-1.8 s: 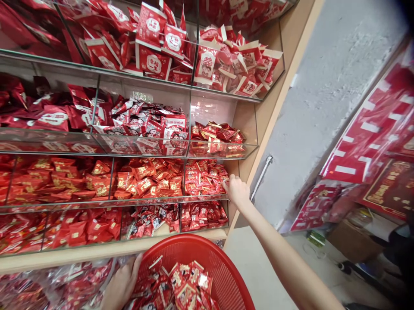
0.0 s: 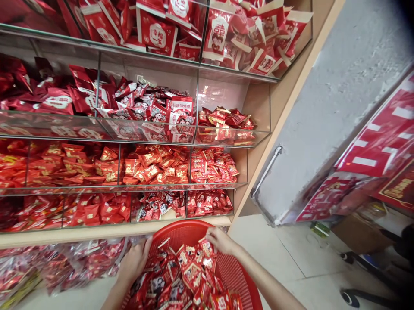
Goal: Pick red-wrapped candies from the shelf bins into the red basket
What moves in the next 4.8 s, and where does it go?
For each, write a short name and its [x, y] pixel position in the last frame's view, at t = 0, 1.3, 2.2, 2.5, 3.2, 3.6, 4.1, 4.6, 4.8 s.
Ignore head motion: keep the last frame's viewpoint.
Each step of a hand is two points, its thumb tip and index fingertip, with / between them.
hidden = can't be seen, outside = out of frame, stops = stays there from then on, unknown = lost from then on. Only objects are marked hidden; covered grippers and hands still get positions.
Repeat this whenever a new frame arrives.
red plastic basket: [191, 270] [195, 259] [193, 269] [191, 272] [195, 264] [197, 259] [197, 258] [196, 259] [195, 264]
red-wrapped candy: hidden [202, 171] [210, 219] [199, 250] hidden hidden hidden hidden hidden
red-wrapped candy: hidden hidden hidden hidden hidden hidden [224, 172] [227, 174] [221, 193]
left hand: [149, 243]/[150, 239] [141, 252]/[151, 236] [149, 249]/[151, 238] [151, 243]/[150, 241] [142, 253]/[153, 238] [146, 253]/[151, 238] stops
right hand: [206, 236]/[209, 241] [204, 164]/[205, 169] [223, 231]/[216, 226] [205, 249]/[200, 249] [218, 205]/[211, 201] [222, 171]/[228, 169] [224, 174]/[227, 169] [229, 175]/[230, 173] [225, 192]/[223, 190]

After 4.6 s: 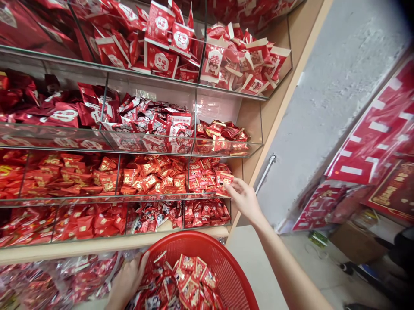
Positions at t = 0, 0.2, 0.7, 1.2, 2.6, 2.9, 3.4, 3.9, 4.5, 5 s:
red plastic basket: [193, 275] [193, 280] [190, 291] [192, 285] [193, 277] [193, 278] [190, 294] [188, 296] [189, 293] [189, 281]
red-wrapped candy: [224, 183] [219, 202] [197, 255] [188, 265] hidden hidden hidden hidden hidden hidden
red-wrapped candy: hidden hidden hidden hidden hidden [222, 180] [212, 208] [200, 269] [196, 269] hidden
left hand: [142, 268]/[147, 253] [143, 267]/[145, 254] [145, 260]/[145, 253] [138, 270]/[148, 253] [135, 272]/[148, 254] [133, 273]/[148, 255] [143, 267]/[146, 255] [145, 261]/[145, 256] [143, 267]/[147, 254] [135, 270]/[148, 253]
right hand: [226, 184]/[227, 183] [222, 201]/[220, 200] [198, 256]/[199, 259] [193, 276]/[190, 267] [224, 174]/[218, 171] [227, 172]/[222, 173] [224, 203]/[219, 204] [205, 261]/[205, 269] [200, 273]/[198, 277] [214, 236]/[209, 235]

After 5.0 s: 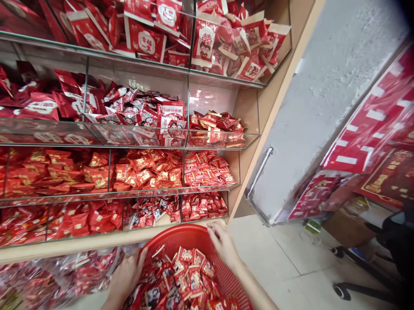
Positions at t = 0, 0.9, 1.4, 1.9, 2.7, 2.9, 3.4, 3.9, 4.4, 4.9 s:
red plastic basket: [188, 271] [192, 265] [192, 266] [190, 275] [191, 271] [191, 268] [192, 265] [191, 263] [193, 264] [189, 278]
red-wrapped candy: hidden [223, 177] [218, 197] [203, 229] [188, 256] hidden hidden hidden hidden hidden
red-wrapped candy: hidden hidden hidden hidden hidden hidden hidden [204, 171] [201, 170] [188, 238]
left hand: [133, 264]/[146, 248] [134, 268]/[146, 248] [133, 267]/[147, 248] [135, 265]/[145, 247] [140, 266]/[145, 249] [138, 266]/[146, 249] [132, 269]/[146, 248] [138, 269]/[145, 248] [141, 266]/[144, 249] [142, 260]/[141, 251]
right hand: [211, 229]/[206, 227] [224, 177]/[227, 172] [221, 196]/[215, 199] [200, 233]/[200, 233] [189, 260]/[195, 258] [197, 238]/[198, 242] [216, 176]/[213, 175] [209, 176]/[207, 178] [211, 168]/[212, 171] [197, 233]/[200, 237]

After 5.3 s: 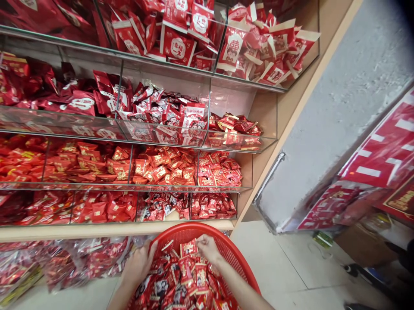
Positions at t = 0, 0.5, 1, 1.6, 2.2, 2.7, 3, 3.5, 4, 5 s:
red plastic basket: [196, 271] [200, 265] [199, 262] [199, 262] [199, 268] [197, 272] [198, 269] [199, 267] [199, 264] [198, 272]
red-wrapped candy: hidden hidden [206, 178] [206, 177] [207, 208] [197, 249] [200, 252] stops
red-wrapped candy: hidden hidden hidden hidden hidden hidden hidden hidden [215, 175] [222, 195]
right hand: [195, 243]/[198, 245] [210, 204]/[207, 205] [215, 179]/[216, 179] [208, 178]/[214, 179] [216, 224]/[210, 219] [204, 254]/[199, 254] [206, 262]/[198, 253] [218, 180]/[215, 176] [217, 179]/[217, 174] [234, 191]/[231, 194]

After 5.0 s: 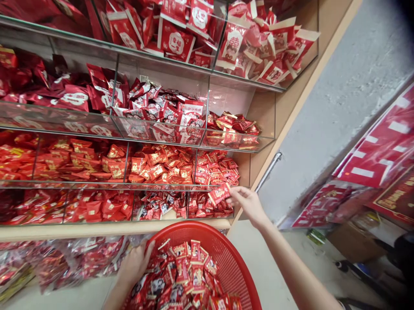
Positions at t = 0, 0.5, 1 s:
red-wrapped candy: [219, 195] [210, 261] [208, 261]
right hand: [231, 190]/[229, 193] [209, 250]/[213, 253] [208, 221]/[206, 225]

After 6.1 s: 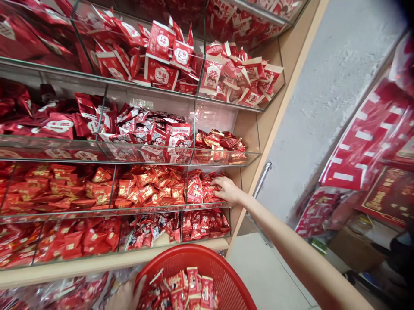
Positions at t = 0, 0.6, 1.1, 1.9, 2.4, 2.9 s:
red plastic basket: [191, 282] [193, 291] [192, 305] [192, 289] stops
red-wrapped candy: [210, 189] [211, 189] [201, 255] [182, 278] stops
left hand: [135, 292]/[143, 276] [140, 283]/[140, 275] [143, 279]/[139, 275] [140, 282]/[139, 275] [141, 287]/[141, 275] [139, 282]/[139, 275]
right hand: [215, 192]/[210, 184] [213, 190]/[211, 183] [205, 262]/[202, 246] [191, 265]/[185, 256] [222, 192]/[226, 184] [223, 190]/[222, 184]

